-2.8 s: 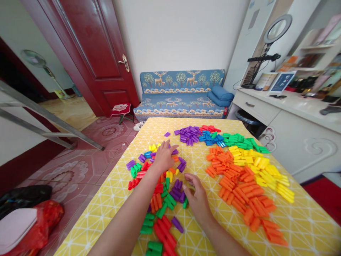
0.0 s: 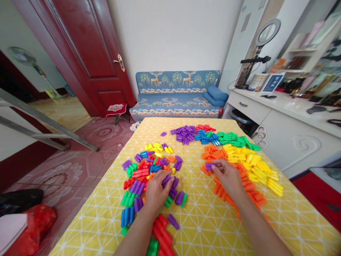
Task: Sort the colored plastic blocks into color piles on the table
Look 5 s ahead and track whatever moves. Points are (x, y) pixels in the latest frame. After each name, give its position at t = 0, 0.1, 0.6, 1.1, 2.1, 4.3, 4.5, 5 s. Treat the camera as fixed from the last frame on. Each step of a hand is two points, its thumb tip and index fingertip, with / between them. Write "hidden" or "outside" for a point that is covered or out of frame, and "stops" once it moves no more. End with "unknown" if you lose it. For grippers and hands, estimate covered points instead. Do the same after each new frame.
purple block: (210, 166) (202, 166) (192, 142) (190, 143) hidden hidden hidden hidden
purple block: (166, 180) (167, 180) (167, 180) (167, 179) (183, 145) hidden hidden hidden
heap of mixed-color blocks: (145, 182) (145, 182) (145, 182) (145, 182) (145, 182) (152, 188) (154, 183) (156, 184)
left hand: (172, 178)/(174, 172) (172, 178)/(174, 172) (172, 179)/(174, 172) (167, 183)/(171, 169) (168, 175)/(171, 170) unknown
right hand: (213, 166)/(212, 163) (206, 164)/(205, 161) (194, 142)/(194, 141) (190, 151)/(189, 147) (183, 145)/(182, 146) (174, 210)/(177, 178) (167, 194)/(174, 163) (168, 186)/(169, 167)

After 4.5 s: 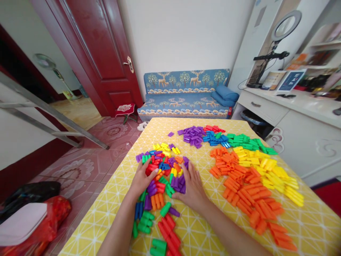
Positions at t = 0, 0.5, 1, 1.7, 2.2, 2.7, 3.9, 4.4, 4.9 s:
heap of mixed-color blocks: (161, 183) (164, 184) (163, 191) (167, 193) stops
yellow cylinder block: hidden hidden hidden (183, 187) (183, 189) (179, 206) stops
red block: hidden hidden hidden hidden hidden hidden (180, 165) (216, 160) (230, 164)
left hand: (156, 169)/(151, 158) (168, 169)/(168, 159) (166, 172)/(164, 180) (174, 173)/(176, 171) (174, 172)/(177, 171) (182, 180)/(179, 178) (176, 177)/(178, 173) stops
right hand: (174, 195)/(181, 164) (175, 187)/(177, 168) (172, 199)/(174, 178) (180, 188)/(178, 180) (180, 187)/(180, 190) (181, 187)/(181, 181) (186, 169)/(176, 164) (217, 161)/(216, 157) (225, 165)/(223, 161)

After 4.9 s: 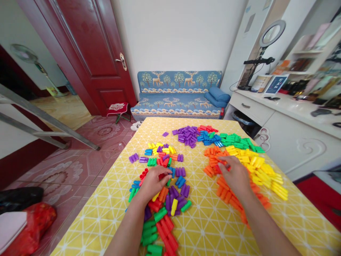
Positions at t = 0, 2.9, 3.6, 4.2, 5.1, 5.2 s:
red block: hidden (162, 169) (162, 169) (204, 138) (209, 130) (209, 130)
left hand: (171, 176)/(173, 174) (164, 172)/(167, 163) (162, 173)/(169, 162) (163, 173)/(169, 168) (165, 170)/(168, 160) (166, 172)/(170, 161)
right hand: (219, 164)/(216, 161) (240, 130)/(239, 133) (171, 171)/(165, 160) (205, 135)/(208, 134) (181, 157)/(179, 153) (170, 171)/(169, 163)

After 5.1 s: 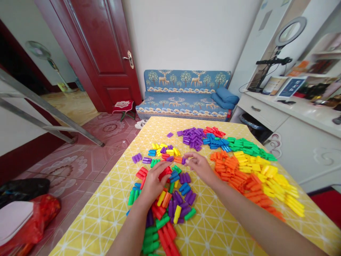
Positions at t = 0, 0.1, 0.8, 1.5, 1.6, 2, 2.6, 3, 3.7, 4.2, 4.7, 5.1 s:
red block: (167, 171) (170, 172) (190, 167) (218, 132) (219, 132) (221, 133) (221, 133) hidden hidden hidden hidden hidden
red block: (163, 176) (164, 176) (171, 175) (170, 171) (170, 171) (172, 171) (194, 146) (220, 133) stops
purple block: (184, 161) (184, 161) (184, 161) (184, 161) (184, 161) (184, 161) (184, 161) (184, 161) (180, 161) (177, 166) (203, 138) (201, 139)
left hand: (169, 174)/(173, 163) (171, 175)/(174, 164) (172, 176)/(176, 171) (171, 174)/(174, 168) (171, 174)/(174, 168) (172, 174)/(173, 167) (174, 174)/(174, 168) (175, 177)/(178, 174) (174, 175)/(177, 171) stops
right hand: (186, 161)/(185, 156) (174, 175)/(173, 166) (192, 167)/(191, 164) (219, 135)/(221, 133) unknown

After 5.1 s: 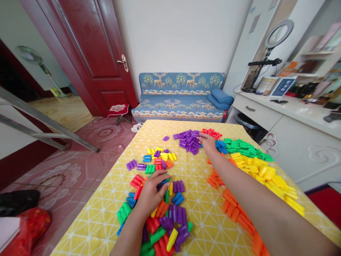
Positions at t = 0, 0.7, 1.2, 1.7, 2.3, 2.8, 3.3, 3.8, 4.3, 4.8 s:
purple block: (166, 138) (166, 138) (166, 138) (168, 137) (187, 132) (185, 135) hidden hidden hidden hidden
purple triple block: (178, 186) (175, 191) (176, 191) (175, 187) (175, 187) (176, 186) (177, 171) (177, 137) stops
left hand: (168, 182)/(172, 177) (168, 178)/(172, 175) (165, 151)/(164, 145) (168, 140)/(169, 136) (191, 132)/(187, 126) (174, 160)/(177, 152) (177, 169)/(178, 164) (178, 142)/(179, 135) (168, 152)/(175, 149) (167, 156)/(169, 153)
right hand: (196, 138)/(196, 135) (174, 197)/(173, 183) (178, 194)/(174, 187) (178, 193)/(174, 187) (179, 193)/(174, 188) (179, 188)/(177, 185) (186, 179)/(184, 176) (182, 181)/(180, 178) (179, 183)/(177, 179) (178, 184)/(175, 183)

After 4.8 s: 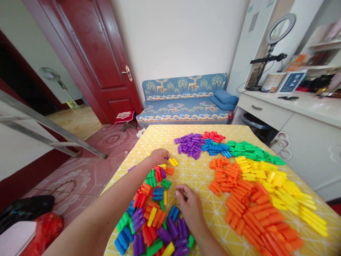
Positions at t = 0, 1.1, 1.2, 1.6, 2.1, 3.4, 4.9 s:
heap of mixed-color blocks: (153, 213) (153, 213) (153, 213) (153, 213) (153, 217) (154, 212) (150, 200)
yellow cylinder block: (168, 250) (168, 250) (168, 250) (168, 250) (168, 250) (168, 250) (150, 224)
purple block: (166, 157) (183, 147) (183, 149) (183, 149) hidden hidden hidden
left hand: (167, 162)/(169, 158) (181, 145)/(183, 149) (180, 146)/(182, 149) (146, 176)/(147, 171) (147, 187)/(145, 178) (147, 184)/(147, 177) (140, 168)/(141, 162)
right hand: (177, 191)/(175, 189) (177, 193)/(173, 191) (177, 193)/(174, 191) (176, 191)/(174, 190) (179, 201)/(180, 193) (243, 197)/(240, 186) (167, 187)/(176, 172)

